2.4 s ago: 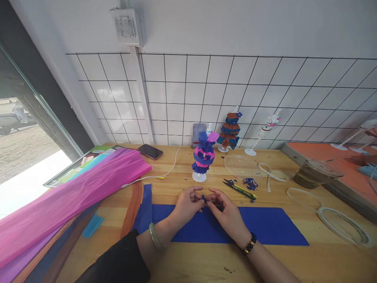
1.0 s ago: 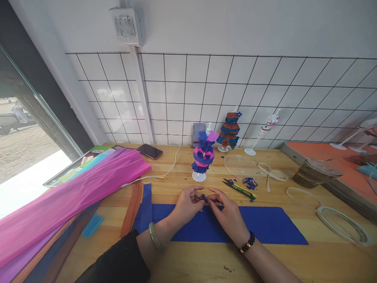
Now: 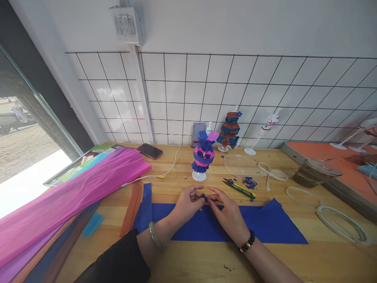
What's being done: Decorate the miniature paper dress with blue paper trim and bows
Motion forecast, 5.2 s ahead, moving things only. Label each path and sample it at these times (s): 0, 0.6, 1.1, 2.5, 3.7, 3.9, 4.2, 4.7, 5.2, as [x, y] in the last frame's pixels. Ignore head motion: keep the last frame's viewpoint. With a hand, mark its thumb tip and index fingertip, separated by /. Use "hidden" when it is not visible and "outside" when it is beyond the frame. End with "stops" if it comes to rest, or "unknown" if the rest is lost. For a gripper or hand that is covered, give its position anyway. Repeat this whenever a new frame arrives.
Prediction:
small blue paper flower: [204, 197] [204, 197] [204, 198] [204, 196] [186, 195] [188, 202] [189, 199] [191, 198] [192, 203]
small blue paper flower: [205, 199] [205, 199] [205, 199] [211, 192] [211, 195] [210, 196] hidden hidden hidden
left hand: [208, 201]/[204, 189] [207, 202]/[204, 189] [207, 203]/[204, 189] [204, 200]/[201, 188] [183, 197]/[186, 188] [184, 204]/[189, 194] [186, 199]/[191, 190] [188, 199]/[192, 191] [188, 205]/[194, 195]
right hand: [210, 200]/[208, 189] [210, 200]/[208, 188] [210, 200]/[208, 189] [213, 195]/[215, 187] [213, 196]/[212, 189] [213, 196]/[211, 189] [207, 207]/[203, 195] [208, 212]/[198, 201] [208, 212]/[197, 203]

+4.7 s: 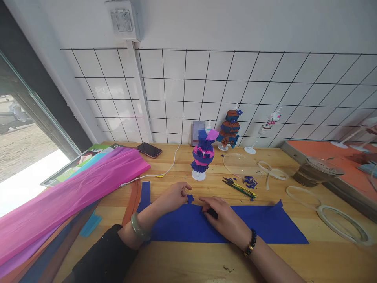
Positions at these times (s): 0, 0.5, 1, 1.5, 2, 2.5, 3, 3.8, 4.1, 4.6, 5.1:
left hand: [187, 199]/[192, 191] [188, 205]/[193, 195] [184, 198]/[189, 190] [193, 199]/[190, 190] [202, 204]/[199, 210] [204, 211]/[201, 212] [206, 210]/[200, 209] [206, 209]/[200, 213] stops
right hand: [207, 212]/[197, 201] [207, 212]/[196, 203] [205, 210]/[198, 199] [206, 204]/[203, 192] [210, 197]/[206, 190] [204, 205]/[200, 196] [204, 203]/[201, 195] [204, 205]/[200, 197] [204, 205]/[200, 197] [204, 205]/[200, 197] [219, 191]/[215, 184]

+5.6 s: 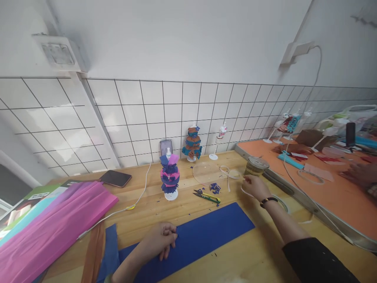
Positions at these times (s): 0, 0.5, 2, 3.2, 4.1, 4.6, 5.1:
roll of white double-sided tape: [278, 204] [275, 204] [269, 213] [231, 205] [234, 207] stops
yellow and black thread snips: [207, 197] [207, 197] [207, 197] [207, 197] [205, 196] [209, 191] [237, 241]
long white strip of tape backing: hidden hidden [249, 274] [211, 273] [208, 279] [200, 282] outside
left hand: [179, 236]/[176, 234] [175, 247]/[176, 223] [245, 262]/[242, 267] outside outside outside outside
right hand: [244, 181]/[243, 179] [255, 202]/[256, 205] [269, 226]/[265, 223] [228, 217]/[228, 215] [212, 204]/[209, 205] [216, 195]/[212, 191] [244, 246]/[236, 235]

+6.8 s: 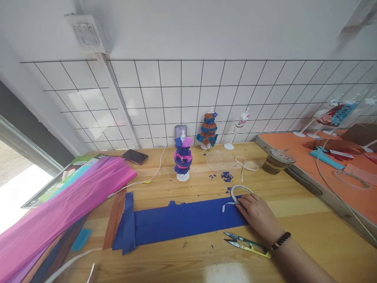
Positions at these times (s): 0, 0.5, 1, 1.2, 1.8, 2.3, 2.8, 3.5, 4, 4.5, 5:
roll of white double-sided tape: [242, 195] [244, 190] [243, 198] [244, 199] [228, 195] [218, 197] stops
yellow and black thread snips: [247, 244] [247, 244] [247, 244] [247, 244] [247, 244] [247, 244] [247, 244] [247, 244] [247, 244] [247, 244] [230, 237]
right hand: [236, 204]/[237, 203] [241, 200]/[242, 199] [236, 216]/[237, 214] [235, 216]/[236, 215] [224, 208]/[222, 206] [215, 205]/[217, 197] [211, 218]/[208, 212] [211, 218]/[207, 216] [210, 222]/[203, 218] [212, 221]/[206, 208] [236, 243]/[230, 234]

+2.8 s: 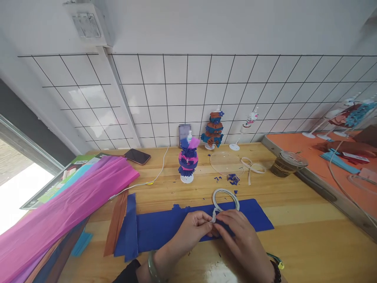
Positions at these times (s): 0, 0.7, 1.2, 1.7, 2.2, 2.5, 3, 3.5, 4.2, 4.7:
yellow and black thread snips: [268, 258] [268, 258] [268, 258] [268, 258] [246, 252] [248, 252] [238, 238] [230, 236] [223, 233] [221, 234]
left hand: [218, 224]/[215, 225] [220, 228]/[217, 227] [218, 228]/[215, 221] [218, 229]/[216, 227] [217, 228]/[214, 223] [217, 229]/[217, 227] [217, 229]/[213, 225] [212, 229]/[210, 219] [212, 237]/[215, 221] [213, 237]/[214, 221]
right hand: [220, 226]/[216, 219] [220, 226]/[215, 223] [219, 230]/[211, 224] [220, 228]/[214, 213] [246, 253]/[239, 242] [269, 272]/[249, 253] [255, 244]/[231, 227] [230, 235]/[224, 225] [223, 230]/[217, 225] [223, 229]/[217, 227]

